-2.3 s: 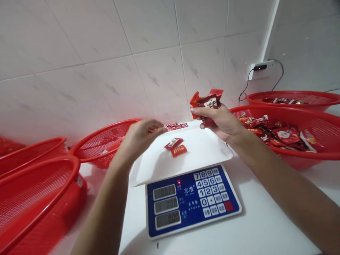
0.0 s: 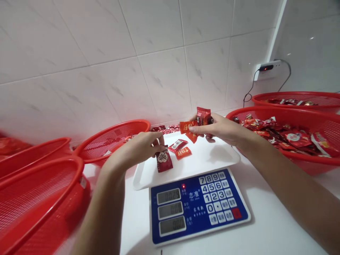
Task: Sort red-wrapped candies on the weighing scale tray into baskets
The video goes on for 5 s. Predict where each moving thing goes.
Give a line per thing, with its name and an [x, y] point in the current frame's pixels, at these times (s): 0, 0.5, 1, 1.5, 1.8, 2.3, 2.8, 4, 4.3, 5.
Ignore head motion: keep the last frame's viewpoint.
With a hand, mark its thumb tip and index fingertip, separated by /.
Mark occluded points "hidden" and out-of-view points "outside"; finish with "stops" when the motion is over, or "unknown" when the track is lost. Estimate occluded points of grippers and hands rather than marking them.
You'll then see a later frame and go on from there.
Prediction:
dark red candy with round white label: [164, 160] [168, 158] [171, 155] stops
black and red candy: hidden hidden [173, 133] [186, 136] [177, 117] [179, 120] [189, 139] hidden hidden [194, 141]
small orange candy: hidden hidden hidden hidden hidden hidden hidden [178, 121] [179, 127] [166, 126]
maroon candy with white flower label: hidden hidden hidden hidden hidden hidden hidden [195, 129] [192, 135] [182, 127]
left hand: [165, 145]/[161, 150] [195, 135]/[200, 135] [169, 123]/[166, 129] [188, 123]/[184, 130] [176, 110]/[174, 118] [178, 122]/[178, 113] [181, 137]/[187, 137] [173, 124]/[185, 122] [190, 128]/[191, 131] [175, 127]/[176, 130]
right hand: [187, 129]/[190, 127] [184, 155]/[189, 150] [187, 138]/[187, 133] [183, 135]/[188, 134] [188, 121]/[190, 123] [187, 116]/[197, 121] [194, 136]/[199, 135] [184, 144]/[181, 135] [188, 154]/[187, 146] [185, 130]/[187, 130]

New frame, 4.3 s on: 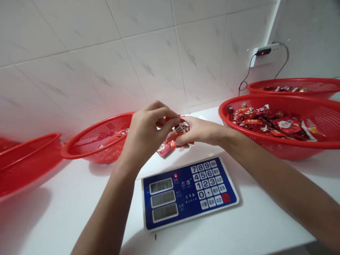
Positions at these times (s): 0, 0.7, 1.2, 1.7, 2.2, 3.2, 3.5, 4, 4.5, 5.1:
small orange candy: [169, 119] [155, 119] [151, 115] [156, 114] [176, 115] [191, 139] stops
maroon candy with white flower label: [182, 127] [172, 119] [177, 145] [182, 153] stops
orange-red candy with gold print: hidden [196, 118] [199, 114] [204, 109] [202, 115] [206, 106] [200, 103] [206, 86] [204, 93] [182, 142]
left hand: [178, 120]/[180, 123] [163, 119]/[165, 122] [152, 113]/[155, 112] [158, 113]/[162, 110] [182, 115]/[185, 108] [165, 112]/[164, 107] [171, 113]/[169, 109] [178, 116]/[175, 111] [181, 112]/[178, 108] [172, 109]/[171, 107]
right hand: [177, 146]/[176, 138] [175, 122]/[177, 122] [183, 146]/[184, 146] [176, 124]/[179, 119] [171, 116]/[184, 117] [188, 107]/[187, 106] [198, 105]/[188, 94] [200, 92]/[196, 76] [196, 99]/[195, 88] [183, 115]/[177, 114]

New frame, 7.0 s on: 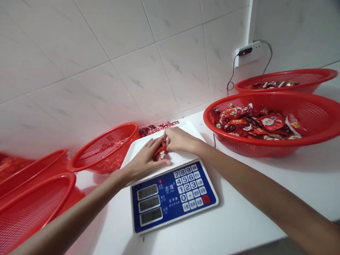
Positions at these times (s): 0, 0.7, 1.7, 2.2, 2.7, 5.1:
handful of red-wrapped candies: hidden hidden hidden [237, 124] hidden [167, 116]
left hand: [170, 155]/[169, 138] [163, 142]/[164, 142] unknown
right hand: [170, 149]/[164, 146] [185, 127]/[176, 117] unknown

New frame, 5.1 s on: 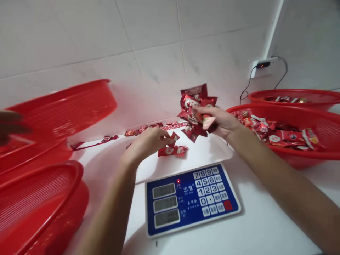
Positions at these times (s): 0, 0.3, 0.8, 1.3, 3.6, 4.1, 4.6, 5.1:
handful of red-wrapped candies: [197, 110] [198, 108] [194, 114] [206, 104] hidden [225, 131] [221, 134] [205, 122]
orange candy packet with large yellow characters: hidden hidden hidden hidden hidden [198, 95] [170, 111] [180, 127]
left hand: [171, 138]/[169, 144] [171, 121]/[168, 127] [199, 128]/[200, 127] [192, 117]/[195, 118] [201, 108]/[192, 109] [191, 102]/[192, 108] [175, 116]/[173, 122] [216, 132]/[209, 137]
right hand: [190, 108]/[192, 108] [191, 106]/[193, 106] [183, 116]/[191, 116] [197, 102]/[199, 104] unknown

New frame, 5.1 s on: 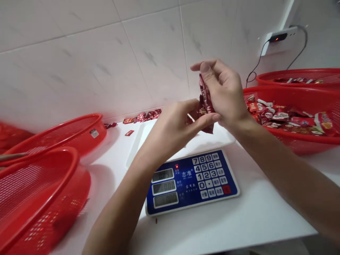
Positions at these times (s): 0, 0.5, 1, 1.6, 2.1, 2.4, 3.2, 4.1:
handful of red-wrapped candies: [206, 103] [206, 92] [220, 90] [221, 88] [217, 87] [209, 93] [210, 95] [225, 85]
orange candy packet with large yellow characters: [178, 112] [187, 126] stops
maroon candy packet: hidden [188, 106] [168, 114] [164, 132] [164, 132] [164, 132] hidden hidden
left hand: [217, 114]/[209, 121] [210, 108]/[201, 114] [173, 117]/[170, 124] [168, 93]/[169, 96] [177, 96]/[174, 100] [180, 96]/[177, 101] unknown
right hand: [200, 60]/[194, 72] [194, 62]/[190, 73] [212, 67]/[210, 63] [210, 62]/[207, 59] [206, 64]/[202, 62] [196, 72]/[194, 71] [202, 76]/[198, 71] [219, 67]/[213, 52]

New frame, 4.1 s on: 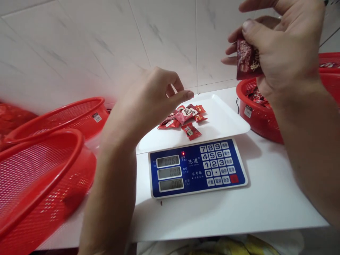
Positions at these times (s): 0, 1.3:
cluster of small red candies: [182, 123] [190, 113]
left hand: [192, 95]/[184, 100] [208, 137]/[203, 100]
right hand: [247, 32]/[244, 6] [205, 107]/[193, 93]

